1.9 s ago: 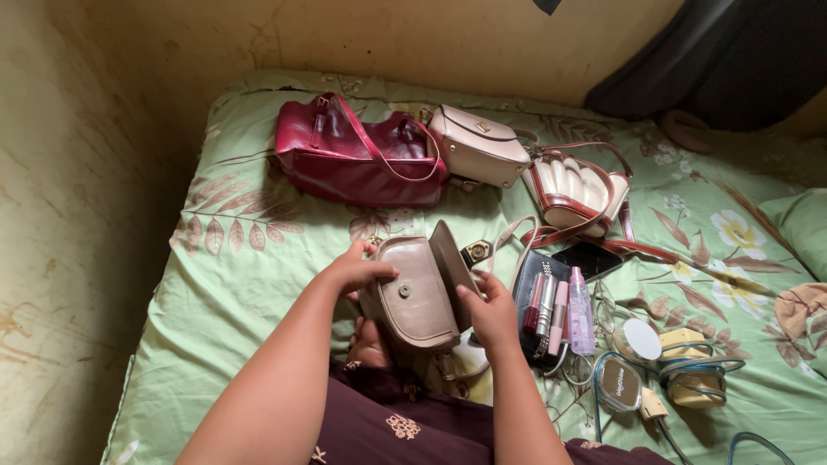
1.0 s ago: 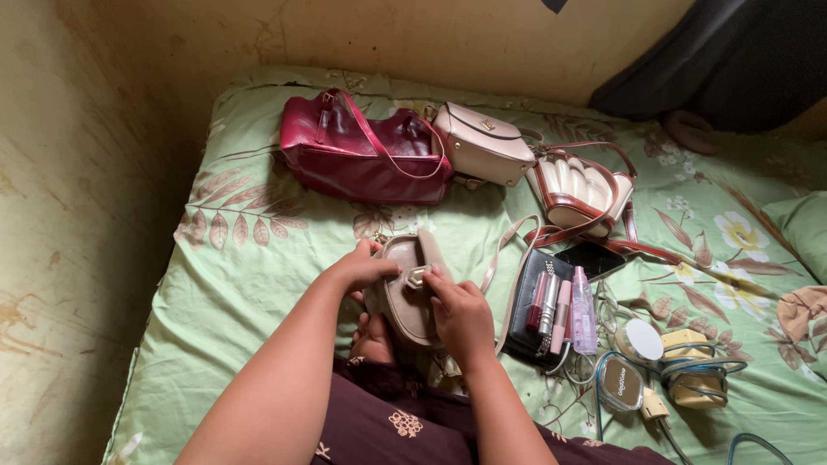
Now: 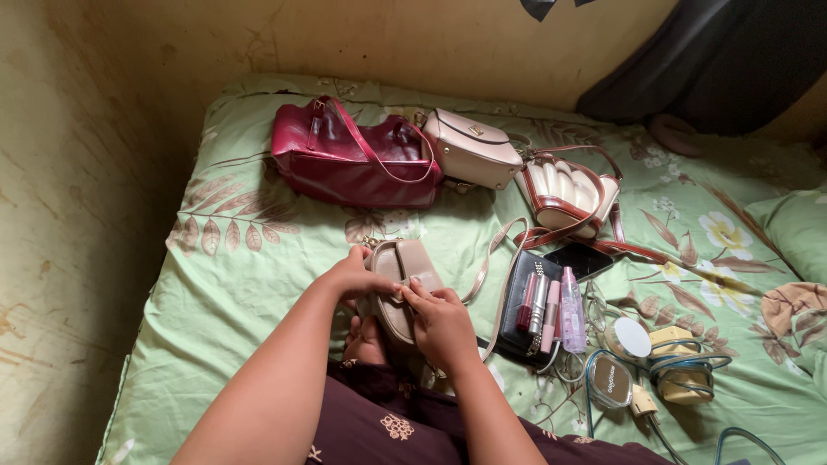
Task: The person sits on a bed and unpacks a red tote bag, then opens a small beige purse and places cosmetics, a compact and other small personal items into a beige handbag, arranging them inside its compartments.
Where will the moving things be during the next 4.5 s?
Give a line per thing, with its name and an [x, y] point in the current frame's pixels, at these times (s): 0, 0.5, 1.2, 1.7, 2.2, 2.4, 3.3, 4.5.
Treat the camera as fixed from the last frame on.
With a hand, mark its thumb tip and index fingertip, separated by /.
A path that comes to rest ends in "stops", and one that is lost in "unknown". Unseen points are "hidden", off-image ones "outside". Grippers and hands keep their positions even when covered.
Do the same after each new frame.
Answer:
small rounded beige purse with gold buckle: [404, 287] [399, 252] [300, 217] [302, 225] [296, 219] stops
beige handbag with diamond clasp: [473, 149] [473, 149] [473, 149] [473, 149] [473, 149] [473, 149] [453, 148] [466, 163]
left hand: [398, 286]/[369, 255] [375, 245]/[354, 220] [268, 220]/[260, 238] [283, 232]/[236, 237] [357, 222]/[335, 187] [380, 225]/[367, 187] [422, 179]/[419, 132] [427, 167]/[405, 147]
right hand: [420, 317]/[403, 288] [442, 287]/[465, 267] [443, 298]/[459, 281] [442, 299]/[456, 284] [455, 273]/[470, 262] [459, 239]/[473, 236] [496, 170]/[493, 190] [506, 219]/[501, 214]

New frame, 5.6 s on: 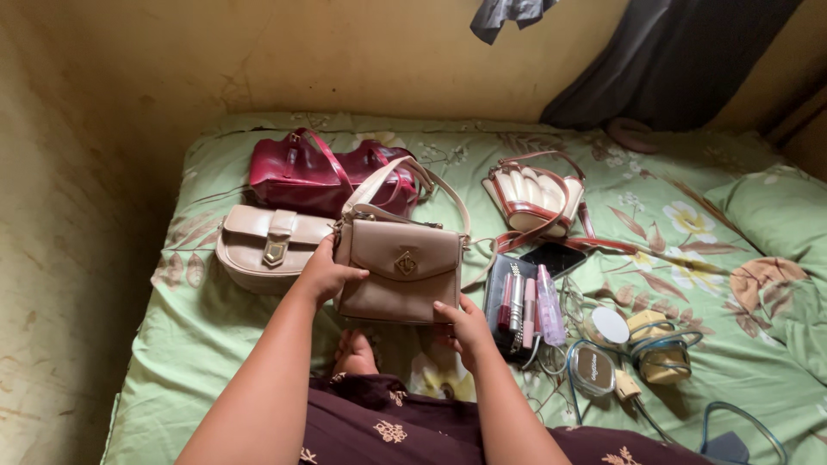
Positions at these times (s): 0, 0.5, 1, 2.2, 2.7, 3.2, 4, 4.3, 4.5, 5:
right hand: [437, 304]/[441, 295] [437, 285]/[465, 259] [406, 278]/[414, 255] [412, 273]/[406, 263] [430, 274]/[455, 242] [437, 293]/[459, 237] [447, 260]/[456, 240] [456, 270]/[453, 236] [463, 255]/[455, 234] [484, 220]/[479, 215]

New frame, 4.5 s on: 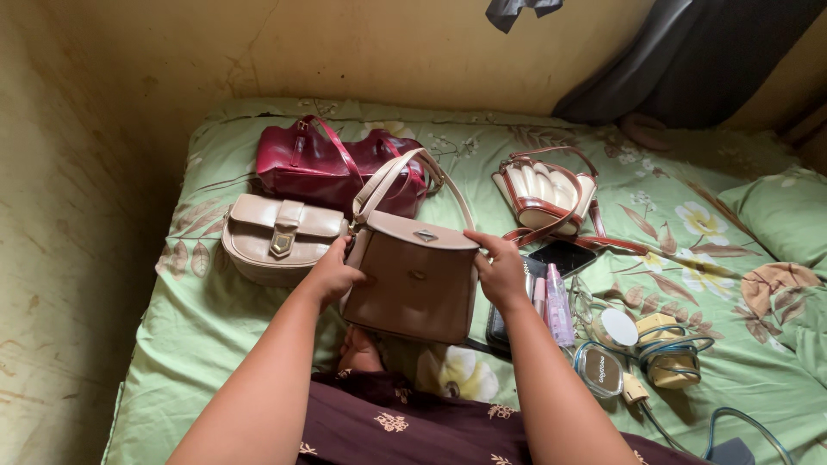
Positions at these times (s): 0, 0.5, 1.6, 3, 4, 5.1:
beige handbag with diamond clasp: [413, 279] [420, 279] [416, 289] [411, 297] [419, 288] [424, 283]
left hand: [369, 278]/[354, 236] [371, 278]/[372, 227] [370, 261]/[352, 220] [374, 257]/[376, 245] [374, 259]/[391, 256] [366, 256]/[379, 246]
right hand: [474, 255]/[467, 234] [498, 220]/[493, 215] [473, 255]/[479, 244] [447, 280]/[448, 285] [456, 260]/[458, 268] [380, 266]/[393, 268]

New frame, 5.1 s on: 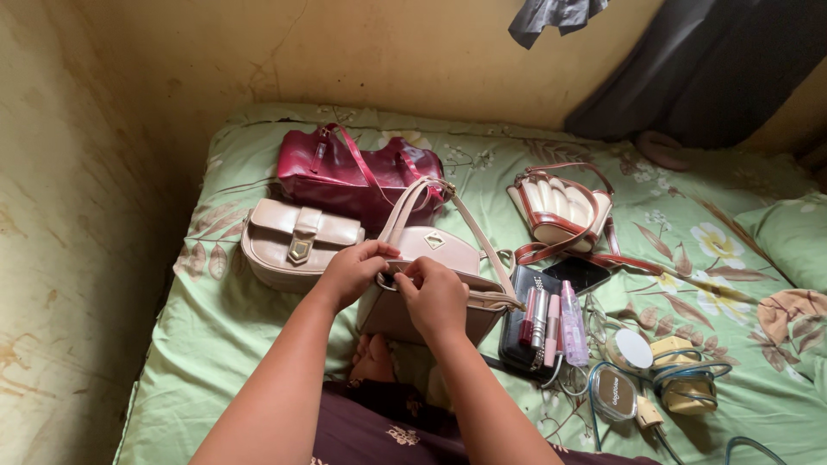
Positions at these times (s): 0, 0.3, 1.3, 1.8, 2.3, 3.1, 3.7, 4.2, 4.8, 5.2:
left hand: [382, 265]/[395, 256] [385, 266]/[396, 254] [393, 274]/[397, 254] stops
right hand: [397, 276]/[409, 278] [396, 277]/[411, 275] [417, 271]/[420, 274] [414, 278]/[432, 284] [429, 282]/[445, 294] [452, 287]/[468, 300] [468, 292]/[484, 307] [489, 297]/[504, 311] [501, 295]/[516, 304] [517, 290]/[529, 301]

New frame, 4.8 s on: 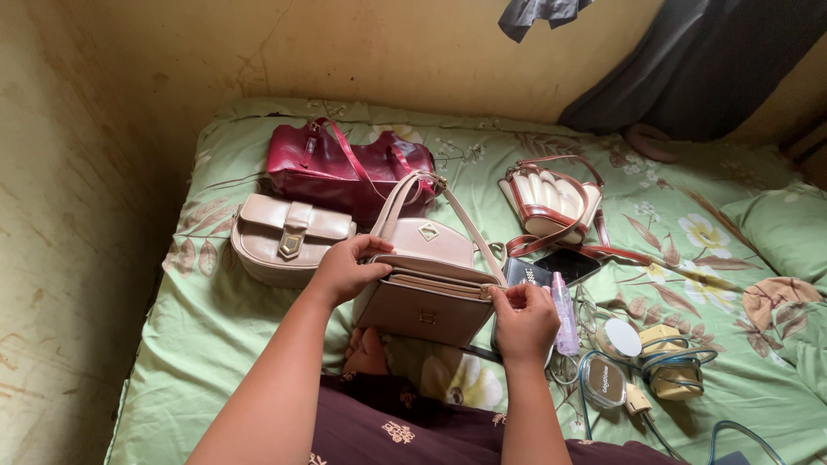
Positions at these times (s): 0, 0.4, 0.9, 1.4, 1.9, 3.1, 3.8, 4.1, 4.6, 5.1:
left hand: [387, 271]/[389, 250] [386, 270]/[390, 250] [380, 272]/[392, 261] [376, 277]/[398, 276] [379, 274]/[393, 280] [385, 303]/[400, 274] [381, 305]/[404, 276] [384, 306]/[406, 276] [393, 309]/[406, 275] [390, 294]/[397, 282]
right hand: [493, 289]/[508, 297] [508, 284]/[520, 294] [507, 285]/[518, 296] [501, 289]/[519, 277] [478, 298]/[480, 287] [461, 311]/[476, 287] [412, 301]/[412, 298] [393, 300]/[400, 299] [391, 308]/[406, 301] [398, 290]/[409, 290]

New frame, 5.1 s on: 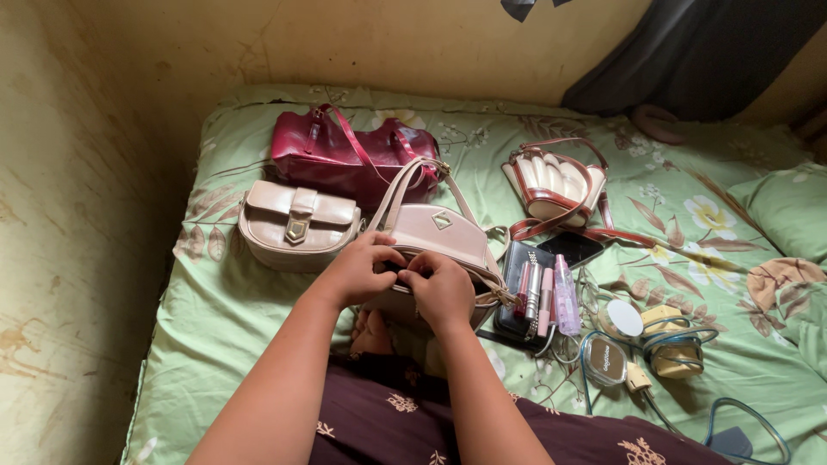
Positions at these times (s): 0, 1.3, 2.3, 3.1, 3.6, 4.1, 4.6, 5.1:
beige handbag with diamond clasp: [434, 273] [434, 276] [433, 276] [432, 273] [432, 273] [433, 273] [433, 271] [427, 257]
right hand: [401, 274]/[412, 273] [412, 268]/[414, 266] [463, 275]/[458, 275] [485, 280]/[483, 282] [454, 285]/[454, 282] [453, 285]/[466, 285] [458, 291]/[466, 297] [458, 281]/[457, 255]

